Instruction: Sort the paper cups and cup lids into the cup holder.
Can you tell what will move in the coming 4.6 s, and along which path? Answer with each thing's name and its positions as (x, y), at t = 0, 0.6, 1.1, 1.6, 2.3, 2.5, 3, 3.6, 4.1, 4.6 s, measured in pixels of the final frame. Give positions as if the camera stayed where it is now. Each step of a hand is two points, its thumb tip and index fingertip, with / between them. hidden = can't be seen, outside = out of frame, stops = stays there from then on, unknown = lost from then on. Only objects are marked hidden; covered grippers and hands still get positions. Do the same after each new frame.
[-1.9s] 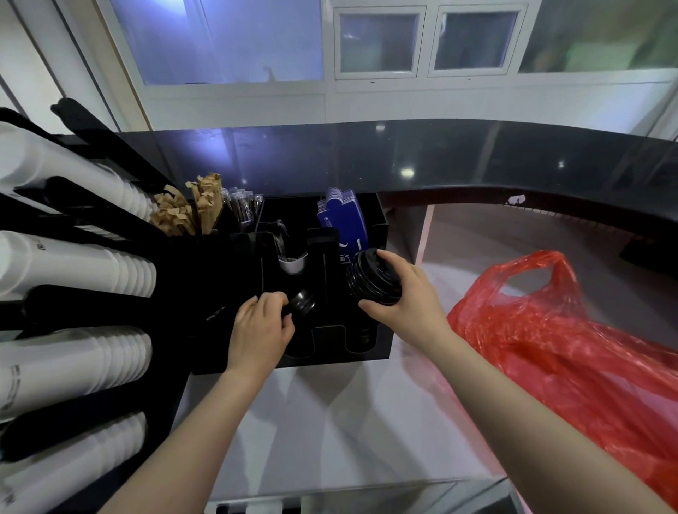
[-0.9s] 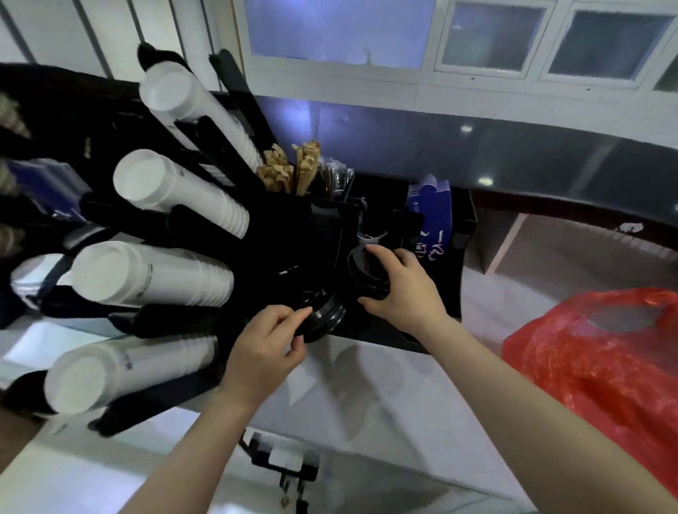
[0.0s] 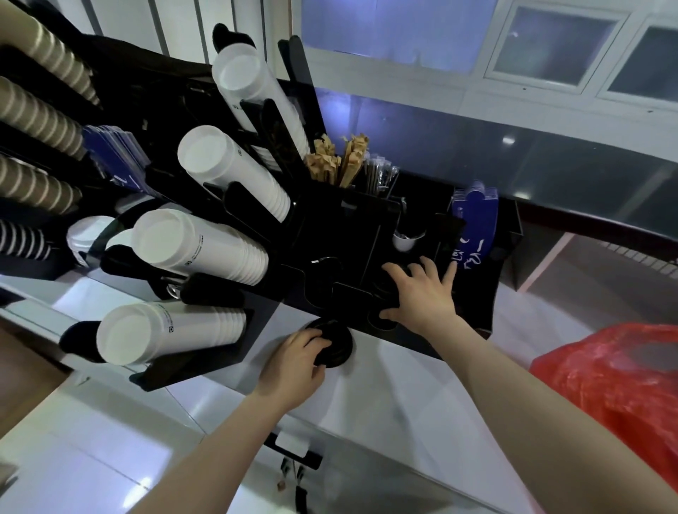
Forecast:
short stack of black cup lids: (332, 343) (330, 341) (328, 297) outside outside outside (37, 168) (100, 216) hidden hidden
tall stack of black cup lids: (387, 280) (408, 260) (376, 245) (16, 246) outside (37, 192) (90, 181) (138, 231) (165, 247) (190, 247)
left hand: (323, 359)/(330, 335) (337, 361)/(319, 318) (344, 335)/(318, 273) outside outside (12, 232)/outside (54, 214)/(44, 136) (100, 244)/(90, 188) (122, 247)/(133, 200) (136, 261)/(148, 218)
right hand: (379, 310)/(386, 259) (392, 284)/(416, 234) (353, 281)/(385, 212) outside outside outside/(22, 154) (13, 187)/(70, 149) (83, 235)/(132, 205) (128, 263)/(147, 217) (160, 266)/(175, 219)

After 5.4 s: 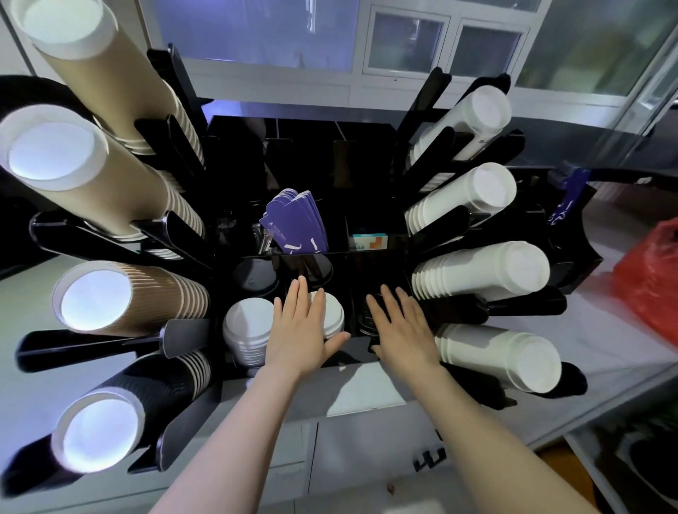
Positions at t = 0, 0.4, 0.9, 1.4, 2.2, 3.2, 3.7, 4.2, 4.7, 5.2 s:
left hand: (346, 327)/(319, 283) (346, 327)/(321, 285) (341, 332)/(322, 288) (325, 360)/(317, 309) (385, 293)/(365, 220) (630, 279)/(609, 234) (519, 279)/(484, 236) (502, 290)/(478, 263) (505, 292)/(479, 259) (512, 285)/(489, 243)
right hand: (372, 339)/(371, 290) (384, 337)/(374, 299) (387, 344)/(367, 306) (389, 354)/(366, 309) (433, 261)/(419, 225) outside/(668, 272) (593, 270)/(570, 243) (572, 275)/(546, 250) (548, 268)/(525, 244) (543, 277)/(520, 262)

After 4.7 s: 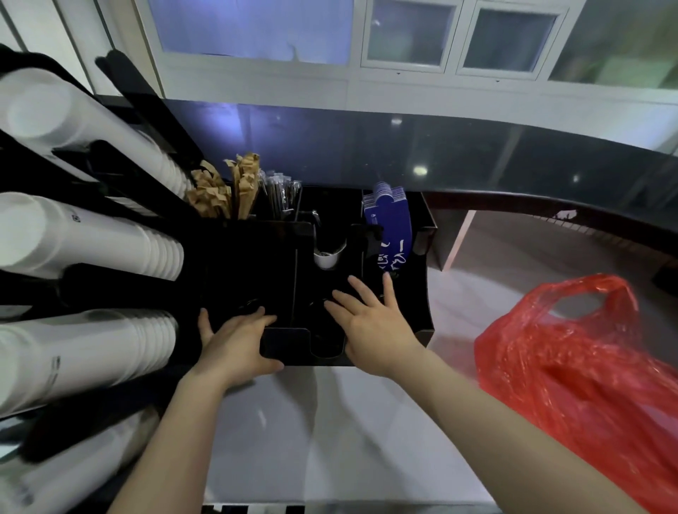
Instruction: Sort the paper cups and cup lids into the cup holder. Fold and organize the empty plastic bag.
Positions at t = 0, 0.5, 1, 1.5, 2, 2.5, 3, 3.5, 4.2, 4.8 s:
red plastic bag: (588, 382) (588, 382) (588, 382) (588, 382) (588, 382) (588, 382) (588, 382) (599, 403) (642, 356) (630, 377)
left hand: (284, 356)/(275, 305) (288, 349)/(273, 288) (294, 360)/(280, 297) outside/(271, 443) outside outside (548, 505)/(551, 424) (555, 426)/(551, 365) (592, 412)/(580, 395) (558, 425)/(559, 396)
right hand: (347, 332)/(324, 294) (346, 343)/(331, 316) (338, 354)/(327, 309) outside/(347, 432) outside outside outside (672, 490)/(642, 474) outside (673, 474)/(669, 464)

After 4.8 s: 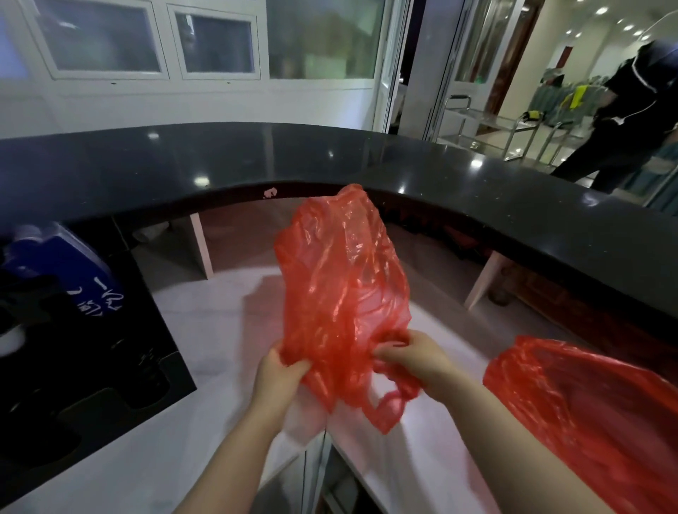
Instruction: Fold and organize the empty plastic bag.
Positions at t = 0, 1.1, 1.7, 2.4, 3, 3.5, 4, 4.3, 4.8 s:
red plastic bag: (344, 297) (322, 316) (323, 317) (360, 346) (385, 384) (404, 382) (394, 357) (396, 356) (397, 371)
left hand: (311, 362)/(305, 340) (260, 399)/(232, 362) (203, 414)/(200, 368) (202, 446)/(206, 412) (231, 461)/(237, 453) (278, 482)/(284, 437) (257, 446)/(271, 412) (271, 435)/(294, 399) (286, 438)/(304, 396)
right hand: (370, 350)/(373, 343) (421, 378)/(412, 370) (434, 395)/(435, 381) (504, 412)/(523, 409) outside/(516, 464) (361, 511)/(340, 468) (476, 453)/(484, 416) (502, 427)/(500, 377) (520, 496)/(509, 478)

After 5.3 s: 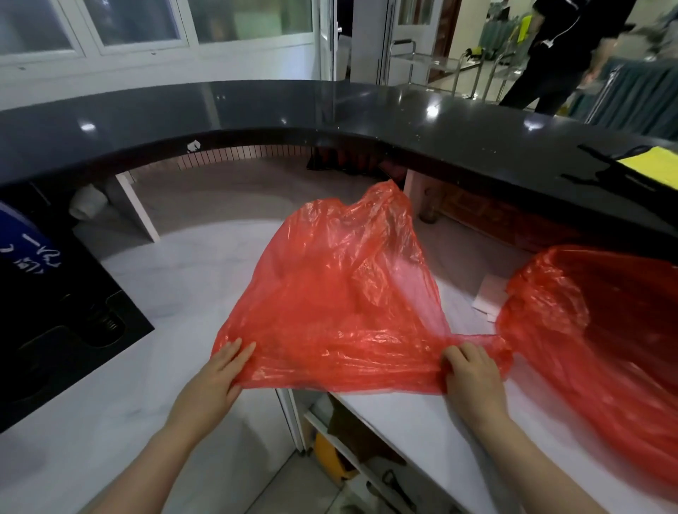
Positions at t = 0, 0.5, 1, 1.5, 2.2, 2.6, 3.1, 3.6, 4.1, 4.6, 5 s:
red plastic bag: (339, 302) (322, 296) (319, 304) (319, 304) (328, 292) (326, 299) (333, 305) (328, 305) (316, 303) (303, 303) (306, 288)
left hand: (243, 381)/(242, 339) (228, 374)/(222, 338) (209, 283)/(219, 277) (220, 226)/(227, 215) (283, 239)/(288, 224) (230, 223)/(234, 225) (261, 235)/(253, 232) (257, 221)/(261, 224) (244, 214)/(243, 214) (226, 208)/(226, 212) (230, 188)/(234, 192)
right hand: (456, 379)/(447, 370) (434, 358)/(439, 332) (402, 272)/(404, 263) (385, 207)/(392, 194) (355, 189)/(355, 179) (404, 221)/(407, 212) (423, 247)/(451, 229) (443, 255)/(438, 250) (470, 268)/(479, 252) (450, 242)/(452, 263) (442, 251)/(458, 226)

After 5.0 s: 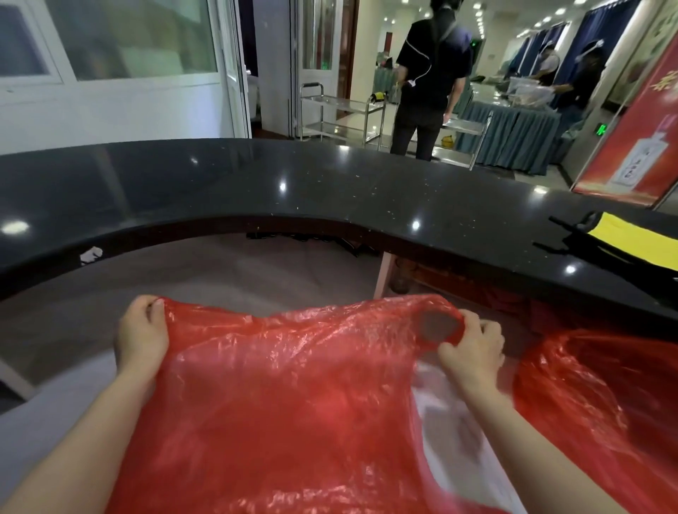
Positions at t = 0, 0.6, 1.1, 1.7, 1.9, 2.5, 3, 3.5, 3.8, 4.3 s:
red plastic bag: (281, 413) (290, 400) (259, 416) (304, 419) (307, 421) (300, 431) (305, 427) (303, 419) (306, 423) (289, 417)
left hand: (156, 301)/(161, 304) (171, 273)/(186, 273) (129, 297)/(140, 298) (243, 348)/(227, 315) (245, 369)/(228, 328) (254, 351)/(244, 313) (264, 333)/(252, 305) (270, 331)/(254, 306) (266, 335)/(250, 310) (247, 333)/(234, 310)
right hand: (447, 349)/(455, 315) (321, 310)/(322, 289) (358, 372)/(384, 374) (392, 365)/(401, 371) (402, 343)/(410, 353) (407, 343)/(415, 347) (417, 338)/(427, 343) (302, 333)/(296, 309) (335, 334)/(341, 309) (387, 339)/(385, 314)

